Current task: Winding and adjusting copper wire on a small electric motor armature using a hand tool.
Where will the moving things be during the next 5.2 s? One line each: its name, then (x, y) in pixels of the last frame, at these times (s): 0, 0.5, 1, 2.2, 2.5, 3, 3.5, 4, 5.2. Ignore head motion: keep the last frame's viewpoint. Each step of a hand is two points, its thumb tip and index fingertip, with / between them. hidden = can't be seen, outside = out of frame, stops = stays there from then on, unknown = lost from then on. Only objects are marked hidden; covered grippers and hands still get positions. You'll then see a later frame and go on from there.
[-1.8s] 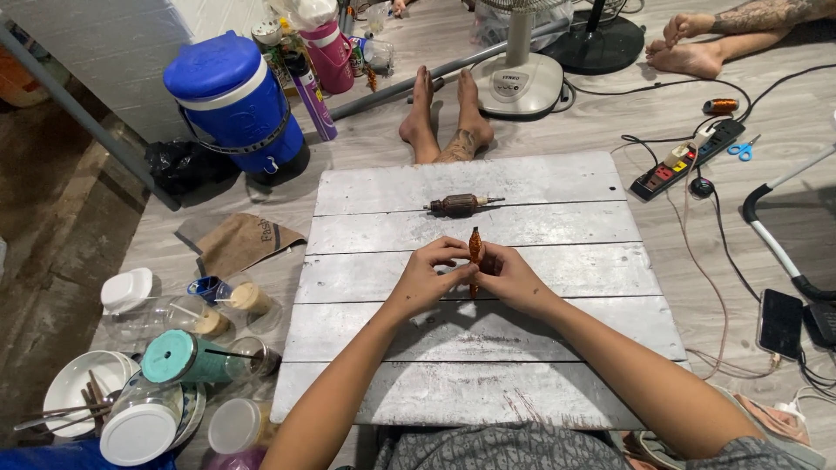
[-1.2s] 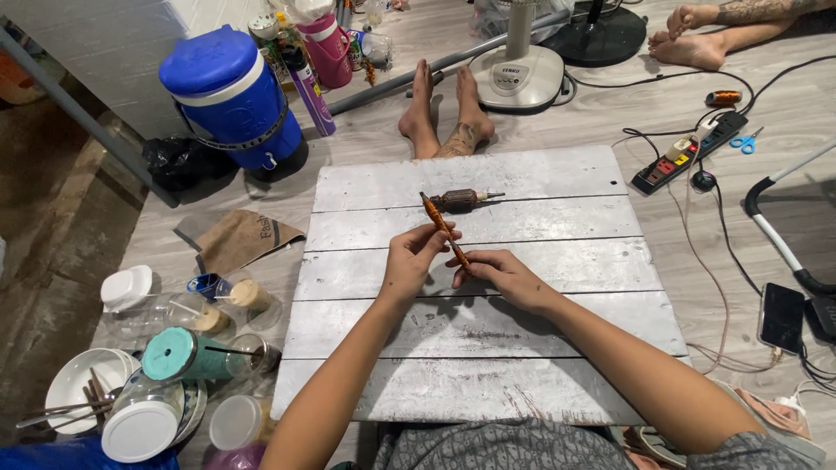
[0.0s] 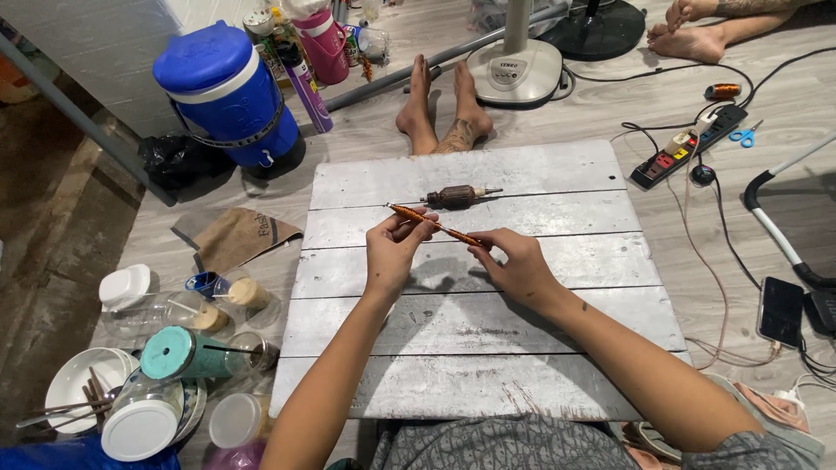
right hand: (472, 248)/(467, 234) (485, 227)/(483, 268) (478, 241)/(475, 245) (472, 254)/(474, 249) (471, 250)/(463, 269) (471, 256)/(479, 254) (474, 252)/(473, 257) (474, 256)/(473, 260) (469, 256)/(472, 255)

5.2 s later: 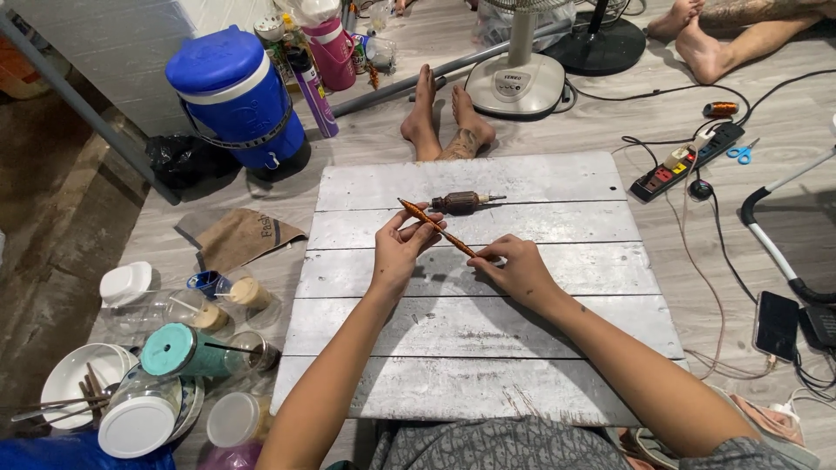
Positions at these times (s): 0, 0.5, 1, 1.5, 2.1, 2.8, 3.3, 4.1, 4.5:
thin rod wound with copper wire: (441, 231) (441, 230) (443, 236) (446, 233) (462, 232) (471, 248) (472, 248) (475, 254) (473, 259)
left hand: (430, 226)/(423, 203) (431, 226)/(424, 204) (435, 230)/(427, 205) (437, 229)/(428, 203) (446, 234)/(448, 226) (460, 253)/(461, 241) (458, 248)/(459, 246) (467, 259)/(464, 251) (466, 263)/(465, 260)
right hand: (473, 260)/(476, 259) (473, 261)/(473, 267) (470, 257)/(473, 260) (480, 251)/(480, 244) (484, 254)/(482, 222) (481, 260)/(479, 246) (482, 256)/(482, 246) (479, 261)/(478, 252) (481, 264)/(477, 254)

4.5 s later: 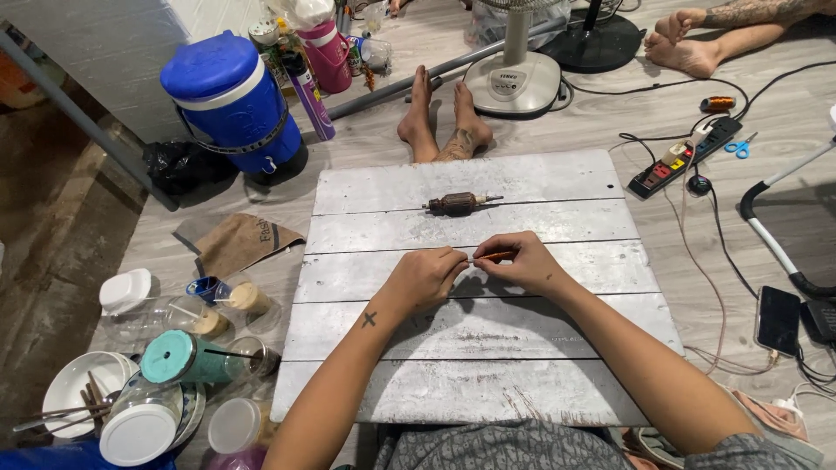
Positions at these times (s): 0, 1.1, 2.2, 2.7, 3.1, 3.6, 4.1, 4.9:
thin rod wound with copper wire: (472, 260) (470, 263) (459, 252) (460, 257) (463, 261) (466, 268) (466, 260) (474, 239)
left hand: (464, 264)/(463, 261) (461, 261)/(457, 275) (453, 253)/(458, 255) (454, 259)/(453, 259) (458, 264)/(455, 263) (461, 271)/(457, 270) (458, 268)/(458, 262) (456, 253)/(449, 223)
right hand: (479, 265)/(475, 255) (479, 267)/(473, 256) (489, 249)/(486, 235) (483, 257)/(477, 247) (479, 264)/(472, 254) (475, 276)/(468, 264) (479, 260)/(474, 254) (484, 245)/(479, 241)

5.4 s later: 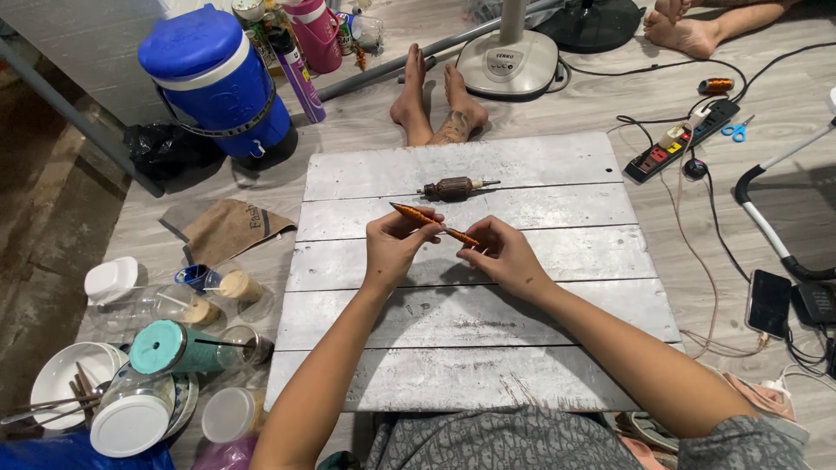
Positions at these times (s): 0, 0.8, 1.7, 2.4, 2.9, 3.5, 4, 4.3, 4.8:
thin rod wound with copper wire: (445, 230) (444, 225) (442, 225) (441, 228) (452, 228) (446, 247) (444, 262) (444, 253) (454, 222)
left hand: (443, 227)/(434, 209) (439, 219)/(433, 199) (431, 217)/(427, 198) (433, 222)/(429, 200) (435, 225)/(435, 208) (433, 221)/(436, 219) (415, 214)/(420, 214) (405, 210)/(416, 215) (425, 222)/(444, 218)
right hand: (461, 255)/(466, 235) (465, 250)/(470, 242) (465, 247)/(468, 241) (467, 243)/(460, 242) (472, 240)/(461, 236) (468, 249)/(460, 263) (466, 257)/(464, 268) (466, 252)/(466, 255) (472, 235)/(474, 235)

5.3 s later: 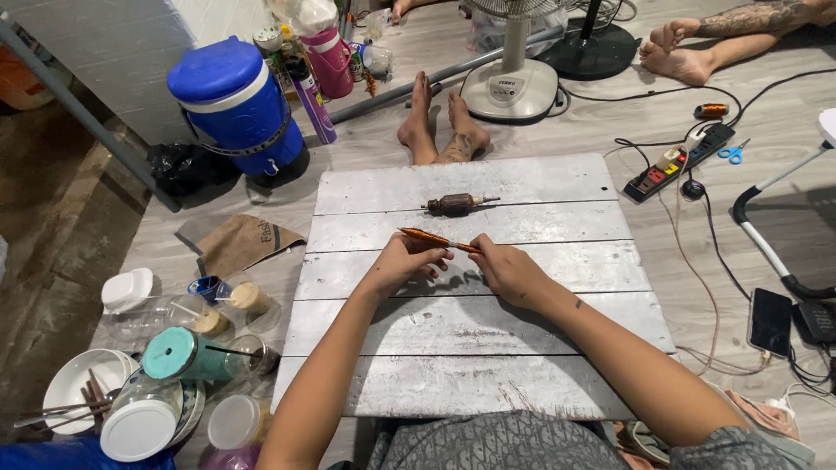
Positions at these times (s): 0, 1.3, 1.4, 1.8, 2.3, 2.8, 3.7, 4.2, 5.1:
thin rod wound with copper wire: (453, 244) (462, 247) (470, 233) (461, 257) (454, 276) (473, 220) (470, 234) (491, 209) (463, 265)
left hand: (444, 253)/(448, 246) (426, 247)/(428, 243) (427, 247)/(432, 247) (429, 248)/(431, 250) (417, 226)/(419, 228) (428, 269)/(431, 269) (373, 200)/(383, 207) (410, 221)/(415, 227) (397, 217)/(401, 220)
right hand: (473, 254)/(475, 252) (476, 257)/(489, 266) (480, 246)/(491, 259) (474, 263)/(483, 278) (468, 280)/(488, 280) (489, 233)/(493, 261) (482, 244)/(493, 259) (503, 226)/(500, 250) (477, 268)/(494, 281)

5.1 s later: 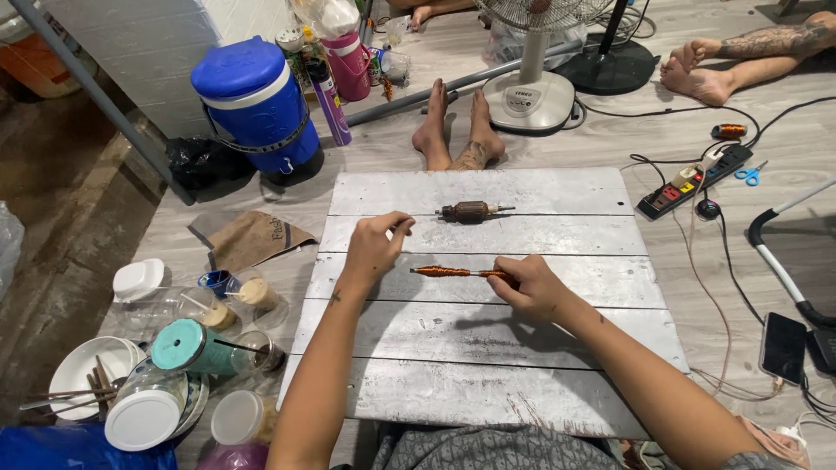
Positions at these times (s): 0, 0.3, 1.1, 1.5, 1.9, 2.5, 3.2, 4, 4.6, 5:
thin rod wound with copper wire: (474, 273) (487, 252) (515, 216) (495, 235) (472, 258) (477, 252) (518, 223) (514, 258) (559, 199) (537, 263)
left hand: (410, 222)/(414, 226) (389, 210)/(388, 215) (377, 218)/(378, 224) (389, 211)/(393, 191) (436, 263)/(442, 191) (426, 239)/(431, 187) (428, 219)/(433, 244) (394, 210)/(397, 229) (405, 219)/(406, 230) (376, 207)/(382, 215)
right hand: (489, 276)/(505, 290) (501, 258)/(521, 267) (529, 226)/(527, 261) (505, 243)/(510, 266) (487, 263)/(499, 289) (489, 259)/(500, 279) (527, 237)/(543, 245) (530, 255)/(524, 266) (566, 200)/(567, 237) (542, 259)/(575, 269)

